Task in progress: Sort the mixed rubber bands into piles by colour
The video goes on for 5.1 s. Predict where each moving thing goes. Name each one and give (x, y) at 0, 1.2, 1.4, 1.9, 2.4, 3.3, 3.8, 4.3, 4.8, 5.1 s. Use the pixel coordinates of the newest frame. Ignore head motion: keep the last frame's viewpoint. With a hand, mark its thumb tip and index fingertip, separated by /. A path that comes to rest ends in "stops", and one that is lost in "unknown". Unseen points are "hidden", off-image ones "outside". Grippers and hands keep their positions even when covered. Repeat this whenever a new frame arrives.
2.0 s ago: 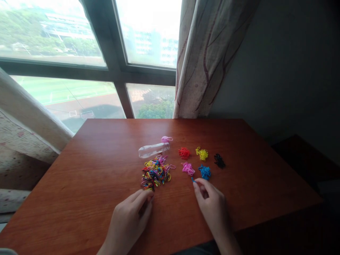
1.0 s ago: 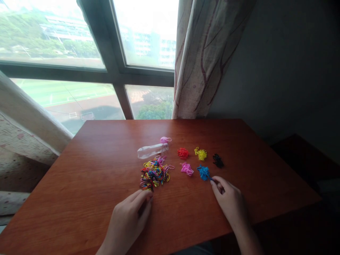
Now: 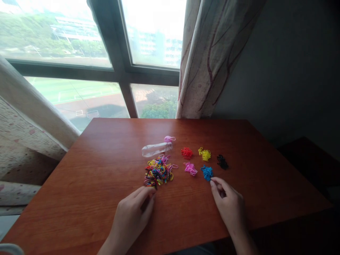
red rubber band: hidden (151, 186) (162, 179) (188, 148) hidden hidden hidden hidden hidden hidden
yellow rubber band: hidden hidden hidden hidden hidden (161, 192) (161, 192) (163, 195) (201, 163) (205, 151)
left hand: (151, 196)/(155, 194) (151, 192)/(153, 191) (158, 182)/(159, 182) (185, 152)/(184, 154) (158, 172)/(159, 170) (156, 196)/(158, 196) (154, 196)/(158, 195) (155, 198)/(161, 197) stops
right hand: (212, 182)/(211, 181) (183, 188)/(178, 189) (183, 188)/(178, 189) (184, 188)/(177, 189) (182, 189)/(177, 189) (183, 189)/(178, 189) (181, 190)/(176, 190) (170, 198)/(166, 198) (203, 166)/(202, 166) (207, 152)/(208, 156)

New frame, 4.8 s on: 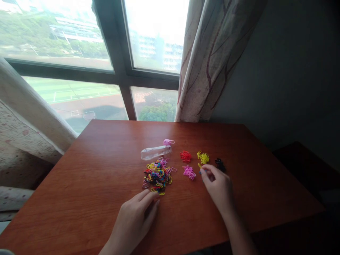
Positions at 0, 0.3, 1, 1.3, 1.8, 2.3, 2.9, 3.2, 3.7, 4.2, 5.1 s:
yellow rubber band: (200, 166) (204, 155) hidden hidden hidden hidden hidden hidden hidden hidden hidden
left hand: (155, 202)/(160, 199) (155, 202)/(160, 200) (151, 198)/(156, 195) (151, 198)/(156, 193) (155, 193)/(158, 188) (157, 194)/(157, 194) (155, 193)/(157, 190) (155, 193)/(158, 190) (157, 194)/(158, 191) stops
right hand: (202, 170)/(201, 170) (206, 155)/(207, 160) (196, 175)/(193, 175) (182, 194)/(177, 195) stops

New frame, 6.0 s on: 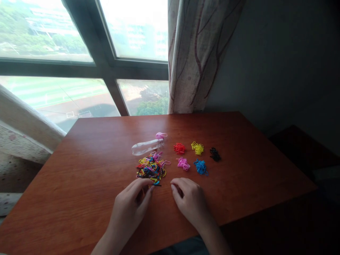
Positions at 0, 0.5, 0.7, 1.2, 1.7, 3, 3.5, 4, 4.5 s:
black rubber band: (158, 186) (161, 182) (160, 189) (162, 190) (204, 166) hidden hidden hidden hidden
blue rubber band: (156, 183) (160, 183) (158, 189) (159, 191) (159, 192) (201, 165) (199, 163) hidden hidden
left hand: (152, 187)/(153, 185) (157, 186)/(157, 186) (153, 190)/(154, 190) (153, 194)/(155, 193) (153, 196)/(156, 194) (197, 170)/(199, 173) (191, 166)/(192, 167) (140, 190)/(142, 189) (145, 191)/(147, 191)
right hand: (175, 186)/(171, 187) (175, 185)/(171, 186) (174, 187)/(170, 186) (167, 192)/(164, 193) (207, 167)/(205, 166) (187, 188)/(184, 189) (186, 186)/(183, 191) (185, 185)/(180, 187) (184, 186)/(180, 187)

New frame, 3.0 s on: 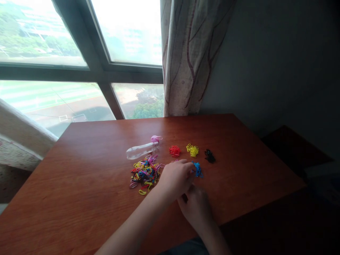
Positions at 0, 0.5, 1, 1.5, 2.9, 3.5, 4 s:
red rubber band: hidden hidden (139, 189) (144, 189) (173, 151) hidden hidden
left hand: (191, 173)/(193, 175) (185, 169)/(187, 170) (134, 196)/(136, 194) (140, 196)/(142, 196) (166, 158)/(168, 160) (139, 195)/(143, 193) (139, 194)/(144, 193)
right hand: (183, 191)/(179, 192) (182, 190)/(178, 195) (180, 189)/(175, 190) (180, 189)/(175, 190) (180, 189)/(174, 189) (170, 189)/(166, 190) (157, 188)/(155, 193)

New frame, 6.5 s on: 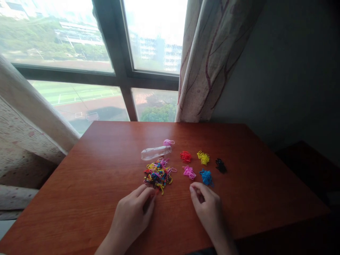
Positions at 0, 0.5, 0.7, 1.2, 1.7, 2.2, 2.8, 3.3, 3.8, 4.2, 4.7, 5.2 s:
red rubber band: (157, 191) (158, 192) (158, 192) (159, 192) (159, 190) (192, 155) (188, 155) hidden hidden hidden hidden hidden
yellow rubber band: (162, 191) (162, 191) (162, 191) (162, 191) (162, 191) (162, 191) (162, 191) (162, 190) (162, 190) (153, 195) (155, 194) (158, 194)
left hand: (153, 197)/(156, 197) (161, 195)/(161, 198) (160, 195)/(161, 198) (157, 194)/(158, 194) (156, 192)/(157, 192) (188, 156)/(186, 158) (164, 175)/(166, 174) (159, 195)/(159, 197) (157, 195)/(159, 197) (148, 201)/(151, 201) (149, 201)/(152, 201) (153, 198)/(156, 198)
right hand: (193, 188)/(190, 190) (181, 194)/(178, 197) (181, 193)/(178, 196) (182, 193)/(178, 196) (182, 193)/(177, 197) (182, 193)/(177, 196) (181, 193)/(177, 196) (181, 194)/(177, 197) (181, 194)/(176, 196) (168, 195)/(164, 195) (165, 192)/(160, 190) (169, 195)/(164, 195)

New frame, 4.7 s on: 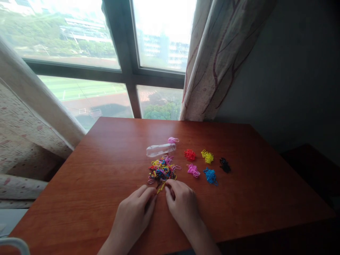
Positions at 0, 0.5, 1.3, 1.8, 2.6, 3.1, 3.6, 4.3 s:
yellow rubber band: (159, 190) (162, 189) (211, 153) (209, 154) hidden hidden hidden hidden
yellow rubber band: (164, 185) (164, 187) hidden hidden (164, 187) (166, 189) (202, 171) (207, 157)
left hand: (154, 196)/(156, 196) (157, 193)/(160, 193) (210, 155)/(207, 152) (182, 164)/(185, 165) (154, 189)/(157, 187) (154, 188)/(157, 187) (157, 192)/(159, 193) (156, 189)/(160, 188)
right hand: (169, 188)/(164, 186) (173, 191)/(168, 191) (176, 196)/(173, 201) (174, 194)/(169, 196) (166, 195)/(167, 191) (171, 193)/(168, 195) (205, 175)/(204, 178) (204, 174)/(201, 176)

